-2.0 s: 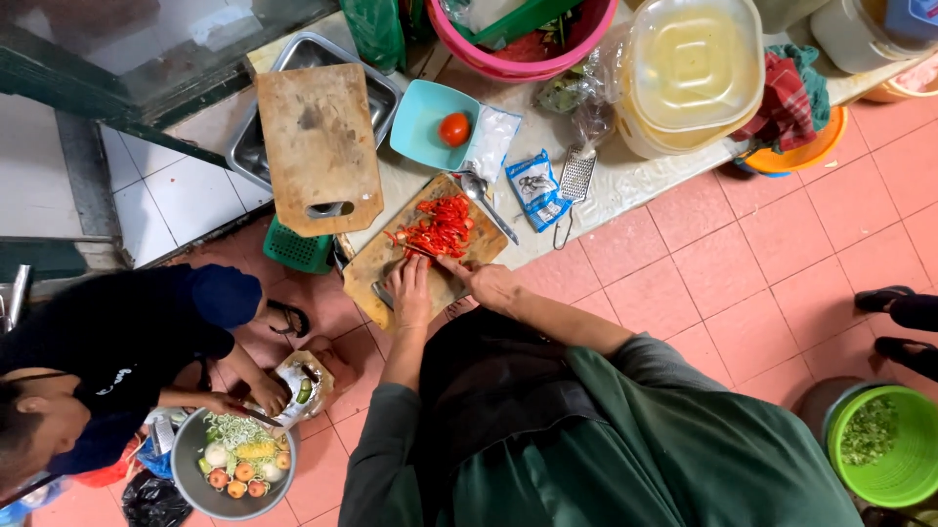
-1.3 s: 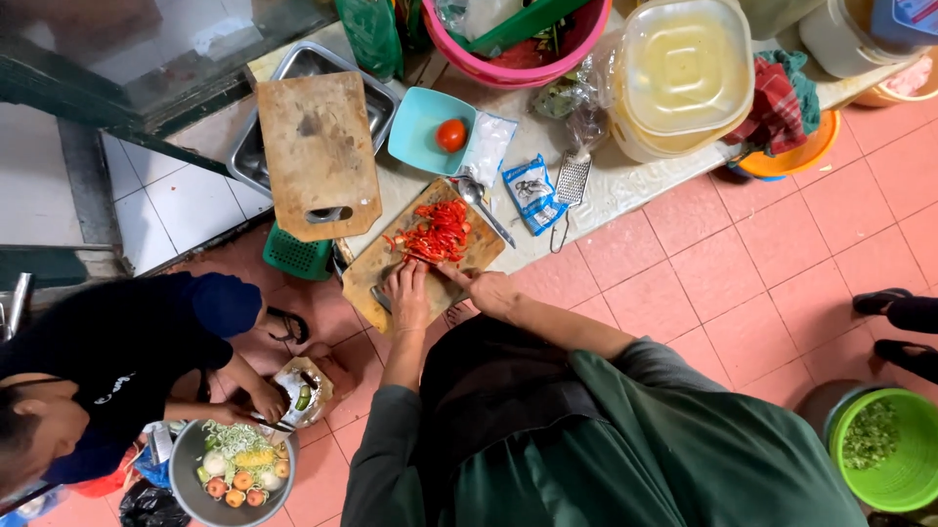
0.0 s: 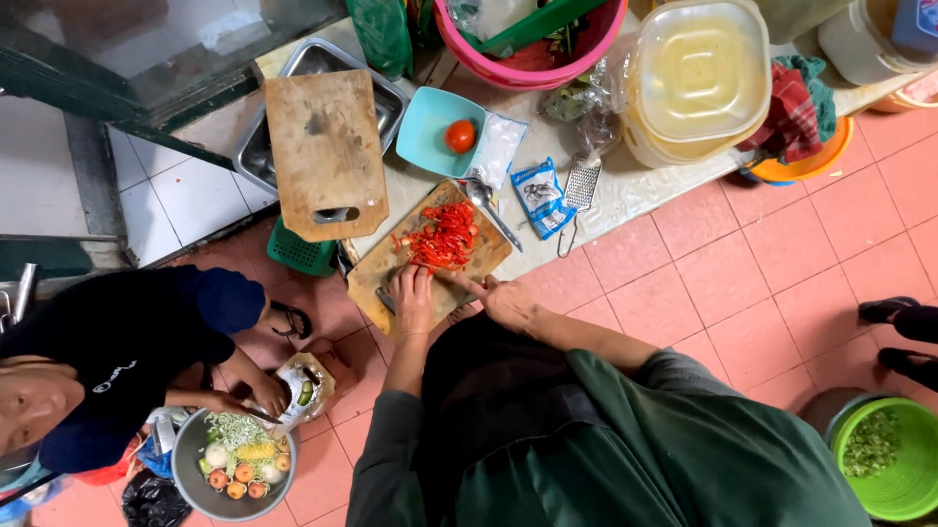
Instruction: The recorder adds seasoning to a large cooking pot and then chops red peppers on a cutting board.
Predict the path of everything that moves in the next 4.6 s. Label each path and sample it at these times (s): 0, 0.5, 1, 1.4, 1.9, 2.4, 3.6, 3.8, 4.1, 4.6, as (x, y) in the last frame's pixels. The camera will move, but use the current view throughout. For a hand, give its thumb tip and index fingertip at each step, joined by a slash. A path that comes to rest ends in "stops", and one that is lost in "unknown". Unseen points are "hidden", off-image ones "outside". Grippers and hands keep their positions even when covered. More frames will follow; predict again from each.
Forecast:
left hand: (430, 278)/(424, 266) (431, 277)/(426, 267) (430, 278)/(426, 266) (430, 278)/(426, 269) (424, 283)/(423, 273) (420, 281)/(417, 269) (422, 286)/(416, 275) (425, 288)/(421, 277) (415, 291)/(419, 273) (429, 286)/(416, 273)

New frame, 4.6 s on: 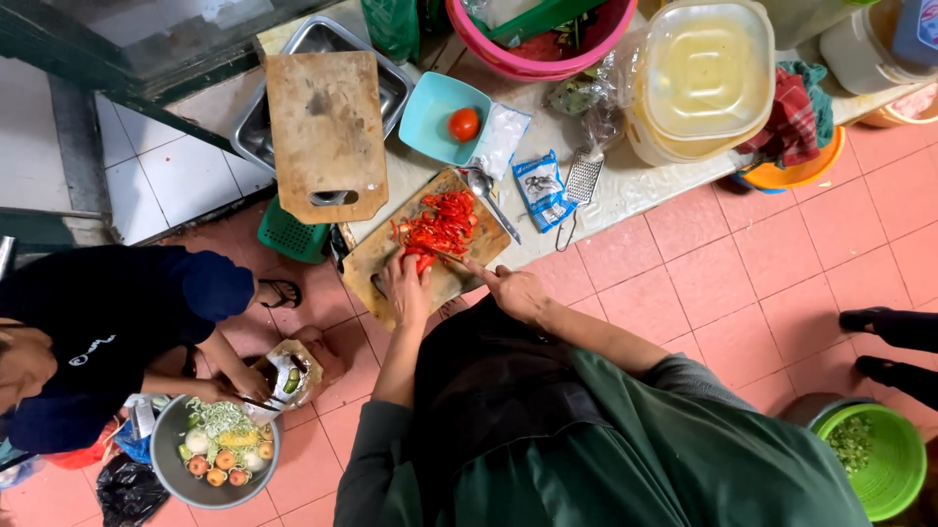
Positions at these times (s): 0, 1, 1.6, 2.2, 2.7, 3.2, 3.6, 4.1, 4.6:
red-handled kitchen knife: (448, 258) (447, 270) (455, 270) (448, 270) (459, 275) (446, 270) (455, 260) (445, 257) (443, 267)
right hand: (501, 287)/(468, 257) (487, 290)/(454, 268) (496, 290)/(463, 265) (480, 290)/(451, 266) (495, 290)/(463, 270) (480, 292)/(448, 263) (498, 282)/(468, 257) (486, 280)/(455, 251) (477, 285)/(445, 260)

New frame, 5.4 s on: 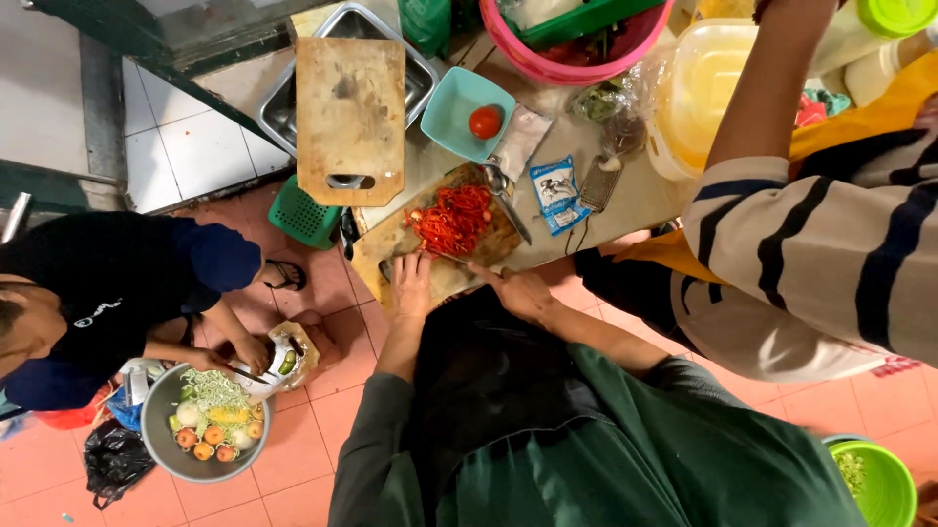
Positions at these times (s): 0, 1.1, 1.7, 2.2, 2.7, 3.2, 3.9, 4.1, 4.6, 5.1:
right hand: (500, 286)/(472, 261) (503, 288)/(477, 263) (500, 282)/(468, 256) (485, 285)/(456, 259) (482, 289)/(452, 261) (499, 288)/(466, 264) (484, 284)/(454, 259) (499, 290)/(470, 262) (482, 294)/(461, 263) (481, 291)/(456, 264)

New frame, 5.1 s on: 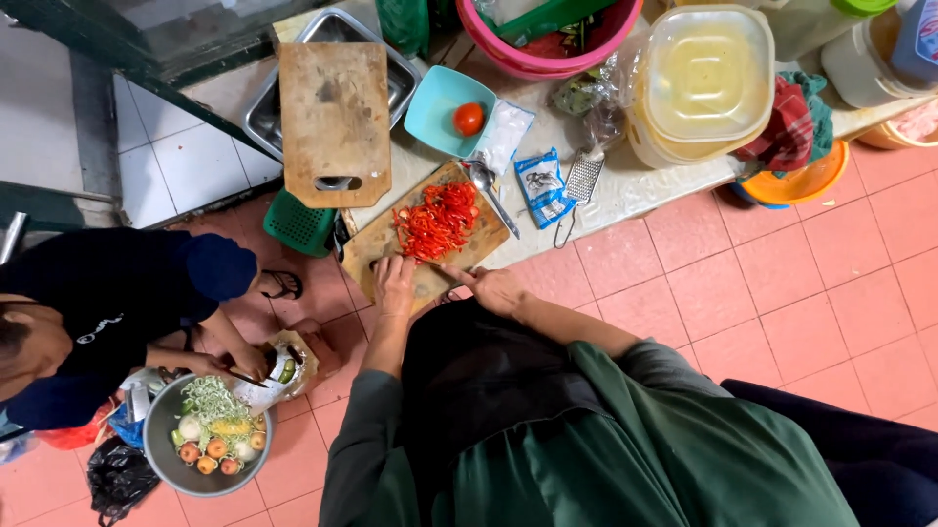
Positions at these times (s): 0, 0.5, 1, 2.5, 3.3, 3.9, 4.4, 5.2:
red-handled kitchen knife: (438, 265) (437, 265) (451, 264) (435, 268) (437, 266) (448, 272) (470, 242) (491, 194)
left hand: (413, 267)/(412, 261) (410, 267)/(411, 259) (411, 269)/(417, 258) (408, 269)/(409, 268) (410, 273)/(414, 263) (408, 270)/(410, 264) (411, 268)/(417, 250) (451, 189)/(452, 175)
right hand: (471, 288)/(444, 262) (463, 293)/(442, 263) (488, 281)/(458, 258) (478, 285)/(444, 265) (476, 284)/(444, 265) (486, 290)/(455, 266) (507, 272)/(479, 250) (505, 217)/(515, 206)

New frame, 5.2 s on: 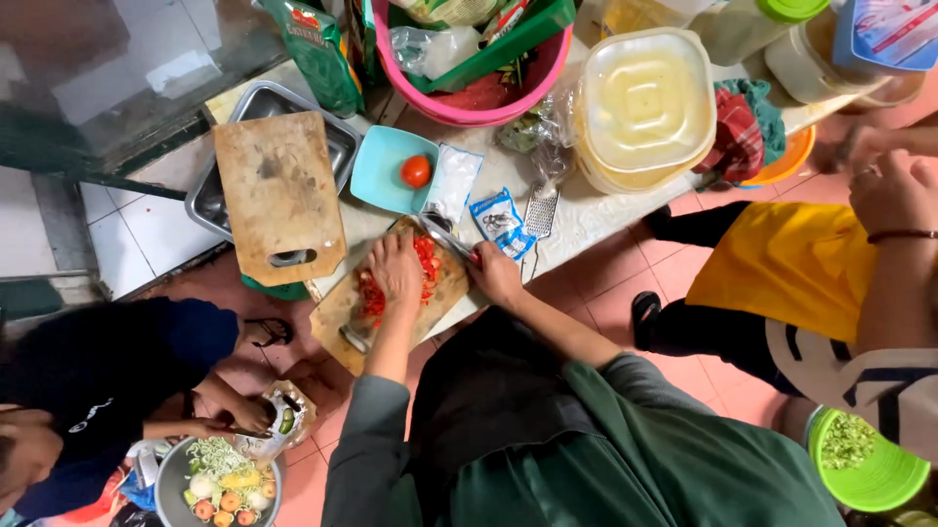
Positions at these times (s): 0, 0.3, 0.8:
red-handled kitchen knife: (451, 242) (474, 245) (470, 263)
pile of chopped red peppers: (405, 274) (385, 282) (399, 266)
metal spoon: (447, 230) (455, 234) (467, 231)
left hand: (409, 245)/(408, 231) (413, 228)/(410, 217) (374, 293)/(352, 260)
right hand: (468, 263)/(477, 250) (482, 249)/(491, 239) (469, 258)/(474, 251)

